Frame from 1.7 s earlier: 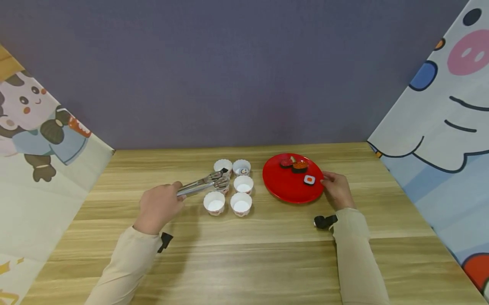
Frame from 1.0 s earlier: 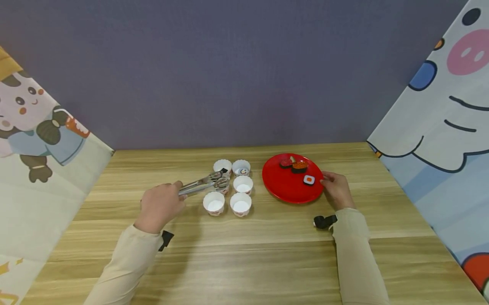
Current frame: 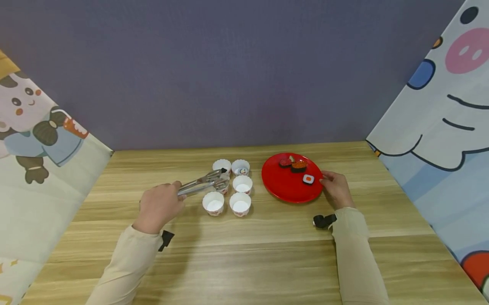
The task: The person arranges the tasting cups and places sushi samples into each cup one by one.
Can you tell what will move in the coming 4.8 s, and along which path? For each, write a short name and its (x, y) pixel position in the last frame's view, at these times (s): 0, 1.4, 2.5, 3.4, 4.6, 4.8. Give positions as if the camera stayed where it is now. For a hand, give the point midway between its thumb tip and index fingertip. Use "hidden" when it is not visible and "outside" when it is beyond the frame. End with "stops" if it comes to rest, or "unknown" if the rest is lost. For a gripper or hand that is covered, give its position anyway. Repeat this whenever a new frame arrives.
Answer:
metal tongs: (200, 184) (244, 180) (275, 192) (288, 188) stops
left hand: (182, 195) (230, 187) (262, 201) (275, 195) (280, 195) (280, 195)

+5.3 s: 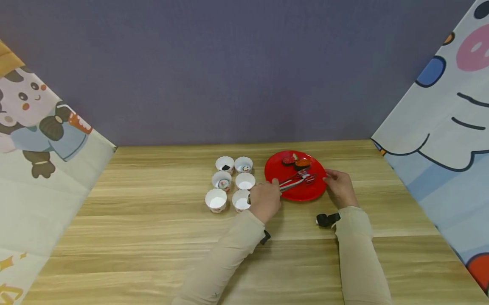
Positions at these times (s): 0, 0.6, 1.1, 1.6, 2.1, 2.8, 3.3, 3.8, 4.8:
metal tongs: (289, 184) (286, 183) (276, 179) (259, 177) (240, 180) (222, 181) (220, 184) (222, 183) (225, 182)
white sushi roll with orange center: (304, 175) (302, 172) (296, 170) (281, 168) (264, 171) (246, 172) (243, 173) (243, 176) (245, 179)
left hand: (279, 194) (276, 192) (265, 190) (247, 184) (228, 189) (207, 194) (205, 195) (207, 193) (211, 190)

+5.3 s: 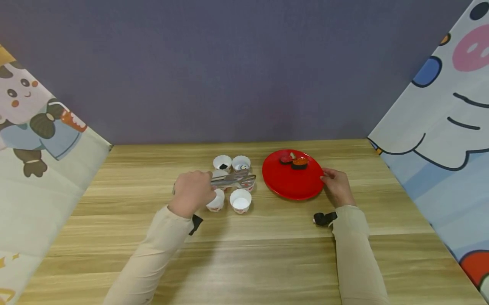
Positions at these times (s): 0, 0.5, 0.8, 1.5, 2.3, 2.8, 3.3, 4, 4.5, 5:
metal tongs: (225, 180) (227, 175) (233, 173) (257, 172) (269, 170) (276, 169) stops
left hand: (211, 188) (212, 184) (222, 181) (244, 180) (258, 176) (264, 178) (270, 176) (275, 171) (275, 171) (271, 173)

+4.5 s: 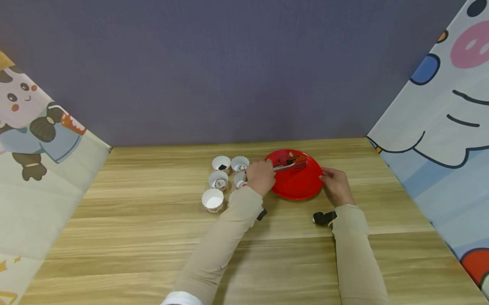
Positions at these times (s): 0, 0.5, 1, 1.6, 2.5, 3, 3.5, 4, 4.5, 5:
metal tongs: (280, 167) (277, 167) (272, 167) (254, 172) (224, 180) (210, 185) (196, 191) (185, 195) (181, 198) (179, 201)
orange roe sushi: (299, 162) (296, 162) (293, 161) (280, 163) (251, 172) (239, 176) (227, 181) (219, 185) (215, 188) (213, 191)
left hand: (274, 171) (270, 173) (262, 175) (240, 180) (208, 191) (191, 197) (177, 203) (168, 206) (164, 210) (162, 213)

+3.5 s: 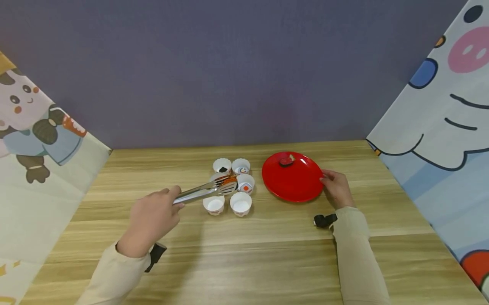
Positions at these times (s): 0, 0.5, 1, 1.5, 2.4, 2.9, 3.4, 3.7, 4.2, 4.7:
metal tongs: (198, 193) (187, 197) (182, 201) (181, 204) (183, 206) (186, 205) (187, 204) stops
orange roe sushi: (228, 183) (221, 187) (217, 191) (215, 194) (215, 198) (216, 198) (217, 198) (217, 199) stops
left hand: (179, 206) (170, 209) (166, 213) (164, 216) (166, 219) (169, 217) (169, 215) (170, 213) stops

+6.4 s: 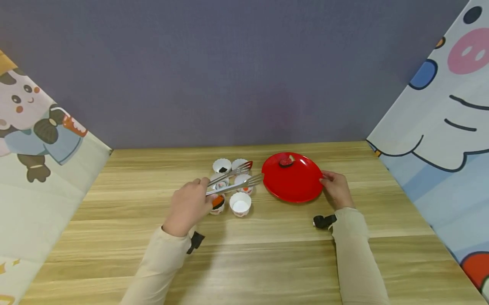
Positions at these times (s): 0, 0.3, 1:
metal tongs: (226, 182) (233, 178) (258, 173)
left hand: (212, 194) (220, 188) (242, 183)

